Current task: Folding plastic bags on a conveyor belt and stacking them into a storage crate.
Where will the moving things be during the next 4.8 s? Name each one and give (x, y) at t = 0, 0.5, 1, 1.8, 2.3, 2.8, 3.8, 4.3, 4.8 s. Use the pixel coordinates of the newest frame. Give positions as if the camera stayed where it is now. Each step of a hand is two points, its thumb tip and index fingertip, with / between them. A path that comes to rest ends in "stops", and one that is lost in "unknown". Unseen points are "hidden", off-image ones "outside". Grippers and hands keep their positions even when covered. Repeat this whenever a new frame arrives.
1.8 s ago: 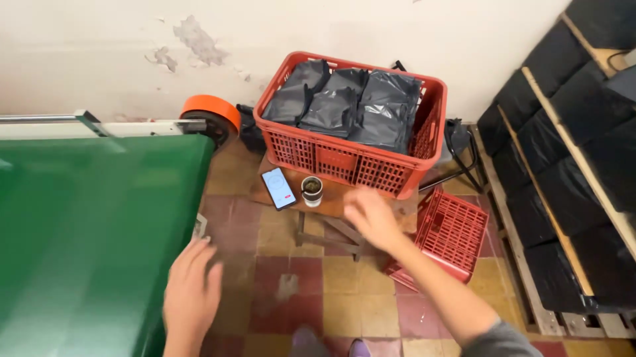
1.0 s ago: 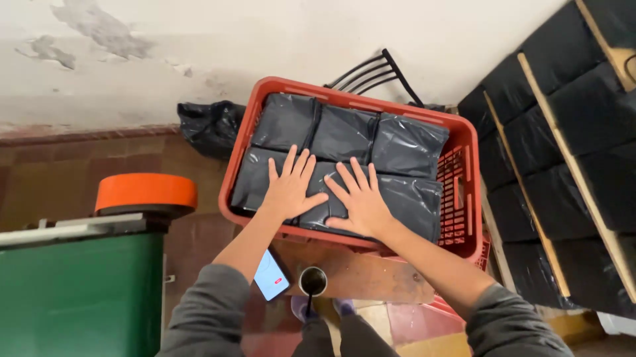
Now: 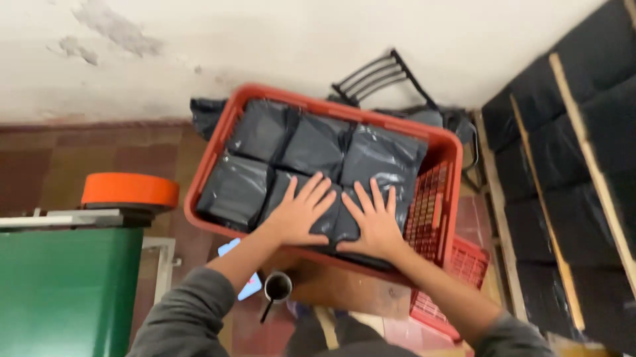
left hand: (326, 245)/(332, 195) (350, 160)/(350, 132) (352, 163)/(351, 136) (286, 279)/(248, 238) outside outside outside outside outside
right hand: (339, 251)/(346, 196) (348, 195)/(363, 144) (349, 197)/(363, 148) (351, 231)/(338, 189) outside outside outside outside outside

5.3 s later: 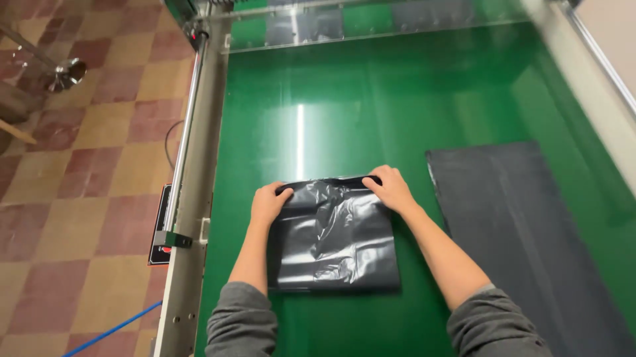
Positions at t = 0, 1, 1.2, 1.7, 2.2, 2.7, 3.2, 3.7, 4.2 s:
black plastic bag: (333, 234) (319, 278) (320, 278) (347, 289) stops
black plastic bag: (522, 248) (522, 248) (522, 248) (522, 248) (522, 248) (489, 252) (468, 264) (464, 262) (468, 278)
left hand: (290, 190)/(284, 185) (264, 262)/(263, 248) (286, 301)/(284, 286) (316, 268)/(320, 283) outside/(422, 345) outside (430, 228)/(434, 235) (433, 196)/(418, 193) (401, 239)/(441, 242)
right hand: (365, 182)/(373, 177) (366, 296)/(365, 290) (357, 299)/(354, 286) (360, 304)/(353, 301) outside outside (559, 237)/(560, 227) (500, 199)/(501, 183) (552, 276)/(552, 271)

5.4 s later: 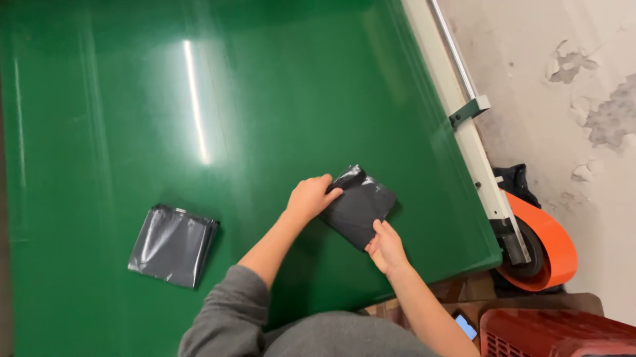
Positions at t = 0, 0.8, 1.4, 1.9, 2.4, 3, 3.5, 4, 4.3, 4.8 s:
black plastic bag: (174, 246) (189, 256) hidden hidden hidden hidden hidden hidden hidden hidden
black plastic bag: (358, 206) (216, 228) (203, 240) (367, 337) outside hidden hidden hidden hidden hidden
black plastic bag: hidden hidden hidden hidden hidden (94, 27) (94, 27) (94, 27) (94, 27) (182, 204)
left hand: (342, 190)/(329, 190) (166, 232)/(149, 222) (175, 224)/(164, 219) outside/(413, 356) outside outside outside outside/(134, 327) outside/(138, 327) outside/(148, 345)
right hand: (376, 220)/(370, 216) (231, 237)/(244, 208) (196, 248)/(208, 206) (393, 354)/(413, 338) outside unknown

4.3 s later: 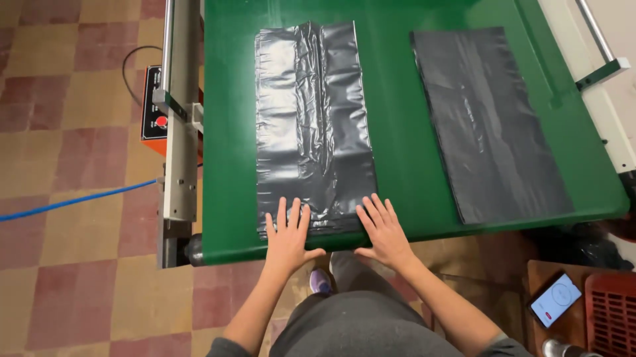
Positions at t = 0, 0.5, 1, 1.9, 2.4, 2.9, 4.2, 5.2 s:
black plastic bag: (314, 129) (317, 133) (317, 129) (332, 131) (333, 135) (331, 142) (347, 160) (358, 156)
left hand: (322, 254)/(306, 204) (307, 250)/(310, 222) (305, 239)/(303, 217) (280, 85)/(272, 84) (313, 102)/(303, 96) (262, 127)/(293, 131) (320, 205)/(322, 201) (453, 212)/(457, 184)
right hand: (357, 252)/(358, 207) (369, 246)/(357, 213) (365, 204)/(364, 195) (368, 80)/(372, 77) (355, 94)/(357, 82) (367, 153)/(365, 146) (328, 211)/(320, 193) (493, 223)/(507, 190)

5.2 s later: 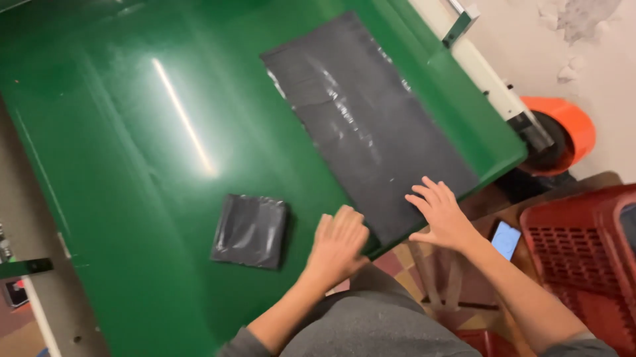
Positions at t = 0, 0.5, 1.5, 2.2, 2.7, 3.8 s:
black plastic bag: (251, 231) (251, 231) (251, 231) (251, 231) (251, 231) (263, 238)
black plastic bag: (366, 129) (357, 129) (342, 163) (350, 174) (378, 162) (271, 213)
left hand: (362, 251)/(352, 226) (388, 229)/(383, 224) (318, 147)/(318, 146) (331, 209)/(309, 197) (356, 155)/(368, 177) (231, 219)/(217, 219)
right hand: (407, 238)/(405, 201) (462, 196)/(450, 180) (336, 103)/(331, 95) (402, 169)/(394, 162) (392, 199)/(388, 201) (286, 221)/(282, 201)

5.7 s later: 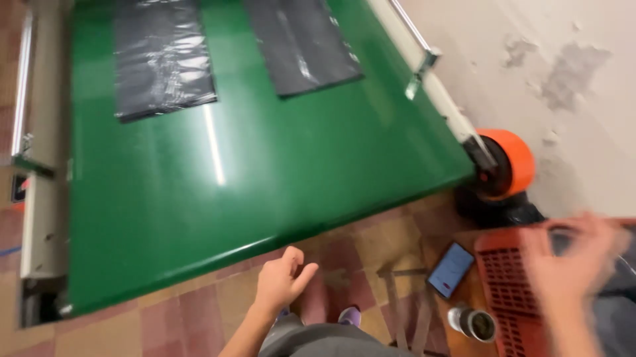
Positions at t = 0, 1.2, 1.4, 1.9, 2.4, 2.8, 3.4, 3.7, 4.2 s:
black plastic bag: (163, 55) (127, 153) (132, 154) (182, 143) (184, 140) (164, 153) (166, 159) (204, 177) (212, 170)
left hand: (312, 265)/(297, 262) (185, 254)/(170, 231) (152, 268)/(153, 260) (136, 131)/(137, 130) (168, 130)/(158, 126) (112, 168)/(155, 166) (160, 212)/(157, 207) (191, 188)/(196, 194) (203, 169)/(190, 164)
right hand: (524, 235)/(568, 215) (224, 215)/(218, 208) (247, 224)/(244, 217) (215, 93)/(217, 96) (208, 112)/(205, 103) (220, 162)/(211, 157) (193, 195)/(179, 181) (222, 216)/(209, 207) (262, 199)/(264, 187)

